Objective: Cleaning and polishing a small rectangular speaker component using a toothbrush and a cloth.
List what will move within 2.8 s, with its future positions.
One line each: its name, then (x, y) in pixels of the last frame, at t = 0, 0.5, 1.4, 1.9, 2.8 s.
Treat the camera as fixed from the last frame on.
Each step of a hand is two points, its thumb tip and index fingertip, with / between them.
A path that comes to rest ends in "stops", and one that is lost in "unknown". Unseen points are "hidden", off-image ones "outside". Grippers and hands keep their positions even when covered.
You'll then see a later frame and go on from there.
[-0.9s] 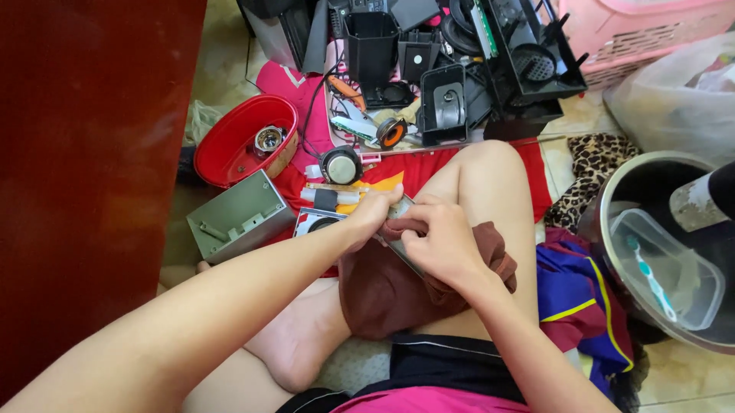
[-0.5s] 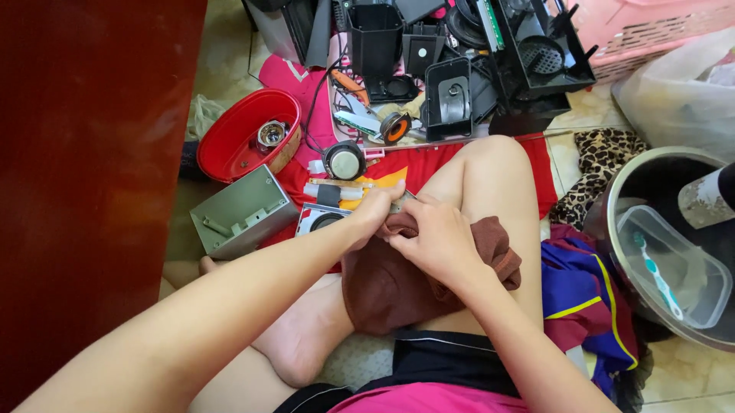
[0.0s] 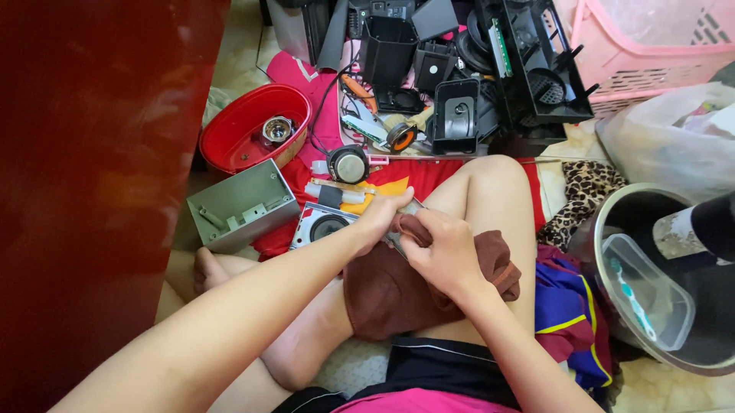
silver rectangular speaker grille: (409, 229) (408, 234) (411, 244) (406, 242) (398, 224)
left hand: (412, 188)/(409, 206) (400, 182)/(406, 207) (398, 177)/(411, 214) (386, 192)/(394, 206) (363, 218)/(376, 224)
right hand: (403, 236)/(419, 239) (405, 241)/(400, 235) (417, 232)/(419, 220) (412, 242)/(401, 237) (437, 215)/(435, 203)

